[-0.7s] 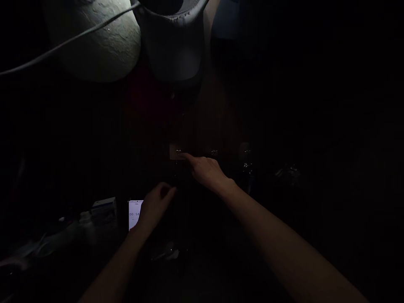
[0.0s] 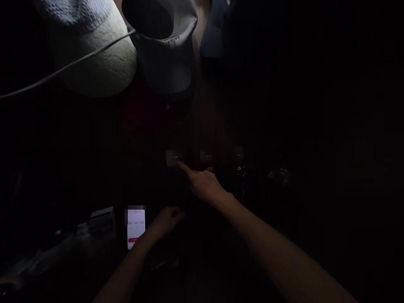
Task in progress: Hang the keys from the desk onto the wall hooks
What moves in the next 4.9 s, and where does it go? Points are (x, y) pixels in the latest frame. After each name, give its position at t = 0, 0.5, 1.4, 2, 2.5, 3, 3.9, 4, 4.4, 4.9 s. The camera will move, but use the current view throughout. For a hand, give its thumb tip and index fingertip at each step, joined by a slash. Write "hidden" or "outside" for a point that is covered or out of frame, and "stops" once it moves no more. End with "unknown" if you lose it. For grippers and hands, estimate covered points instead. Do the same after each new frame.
bunch of yellow and dark keys: (175, 214) hidden hidden hidden hidden hidden (231, 263) stops
bunch of red keys: (209, 170) (209, 170) (221, 173) (231, 246) (234, 254) stops
bunch of blue keys: (241, 173) (241, 173) (241, 173) (241, 173) (246, 182) (248, 177) (248, 180) (248, 176) (259, 172) (263, 189)
left hand: (184, 213)/(183, 221) (204, 187)/(202, 180) (223, 177)/(218, 180) (219, 242)/(218, 244) (252, 187)/(244, 183) (258, 178)/(254, 181) (258, 182)/(243, 177) (258, 178)/(250, 179) (256, 172)/(254, 183) (263, 192)/(262, 201)
right hand: (191, 181)/(179, 165) (220, 190)/(217, 182) (225, 173)/(212, 161) (261, 181)/(249, 172) (254, 187)/(245, 177) (269, 176)/(255, 166) (261, 172)/(246, 158) (261, 171)/(247, 157) (260, 171)/(246, 158) (265, 176)/(248, 160)

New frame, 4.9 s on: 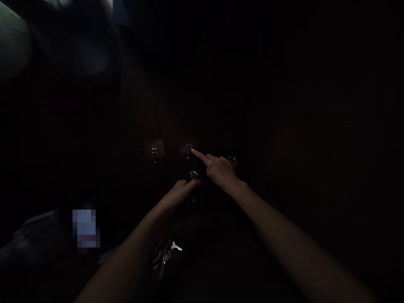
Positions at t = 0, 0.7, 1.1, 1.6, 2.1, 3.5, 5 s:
bunch of blue keys: (194, 179) (203, 247) stops
bunch of green and silver keys: (233, 160) (229, 164) (231, 161) (230, 159) (230, 156) (214, 213) (190, 255)
left hand: (200, 182)/(200, 191) (233, 168)/(222, 162) (245, 160)/(240, 165) (243, 163)/(240, 165) (243, 157)/(243, 160) (226, 215)/(224, 214) (135, 294)/(143, 267)
right hand: (210, 165)/(192, 150) (244, 159)/(235, 154) (250, 161)/(239, 160) (239, 152)/(230, 145) (242, 139)/(229, 148) (240, 141)/(230, 145) (176, 274)/(170, 251)

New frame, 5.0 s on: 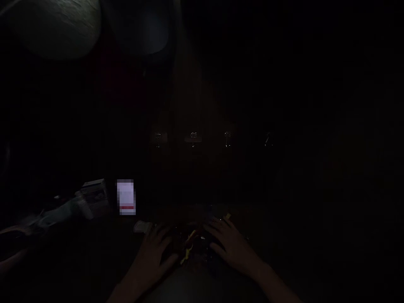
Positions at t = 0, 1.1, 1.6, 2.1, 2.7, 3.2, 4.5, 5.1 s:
key with yellow-green head: hidden hidden hidden (227, 217) (229, 218) (250, 207) (273, 148) (272, 154)
right hand: (211, 247)/(203, 227) (232, 202)/(220, 226) (235, 198)/(223, 220) (241, 215)/(237, 215) (237, 218)/(233, 215) (251, 206)/(250, 208) (273, 146)/(274, 145) (262, 175)/(265, 170)

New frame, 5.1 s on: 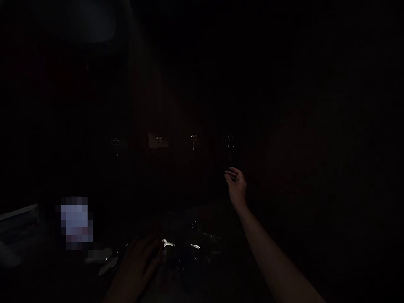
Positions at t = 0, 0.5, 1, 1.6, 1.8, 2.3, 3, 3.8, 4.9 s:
green-headed key on ring: hidden hidden hidden (208, 223) (210, 223) (216, 208) (224, 189) (228, 156) (231, 155)
right hand: (226, 174)/(228, 169) (202, 221)/(194, 218) (214, 215)/(208, 212) (215, 229)/(212, 222) (215, 231)/(212, 224) (217, 208)/(216, 211) (230, 187)/(227, 185) (229, 152)/(234, 149) (212, 237)/(207, 232)

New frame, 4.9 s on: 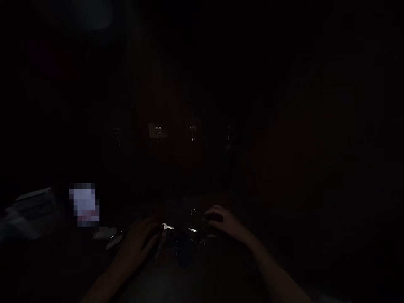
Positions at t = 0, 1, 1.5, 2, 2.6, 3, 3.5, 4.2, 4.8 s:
green-headed key on ring: hidden (192, 221) (187, 217) (208, 190) (232, 144) (229, 146) stops
green-headed key on ring: hidden hidden hidden hidden hidden hidden hidden (206, 218) (188, 222)
left hand: (156, 236)/(163, 223) (188, 223)/(191, 222) (185, 218)/(186, 220) (184, 222)/(186, 220) (183, 227)/(186, 225) (182, 228)/(185, 225) (182, 230)/(188, 228) (180, 231)/(186, 226) (183, 226)/(185, 225)
right hand: (208, 222)/(204, 218) (194, 217)/(194, 219) (189, 223)/(188, 215) (211, 191)/(209, 188) (234, 143)/(233, 140) (232, 157)/(231, 152) (211, 205)/(208, 203) (207, 217)/(206, 218) (190, 223)/(187, 220)

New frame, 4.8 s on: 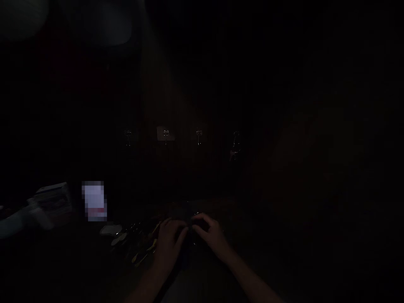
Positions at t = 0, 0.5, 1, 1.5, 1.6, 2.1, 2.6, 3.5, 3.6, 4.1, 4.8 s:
green-headed key on ring: (191, 225) (189, 224) (228, 182) (234, 151) stops
silver key with green head: hidden hidden hidden hidden hidden hidden hidden (202, 225) (196, 230) (191, 227) (239, 169)
right hand: (193, 226)/(190, 223) (192, 224)/(190, 217) (230, 179)/(232, 176) (235, 146)/(239, 148) (234, 148)/(238, 149) (222, 178)/(224, 170) (210, 223)/(206, 224) (204, 220)/(203, 222) (199, 223)/(198, 226) (193, 225)/(191, 227) (243, 166)/(240, 169)

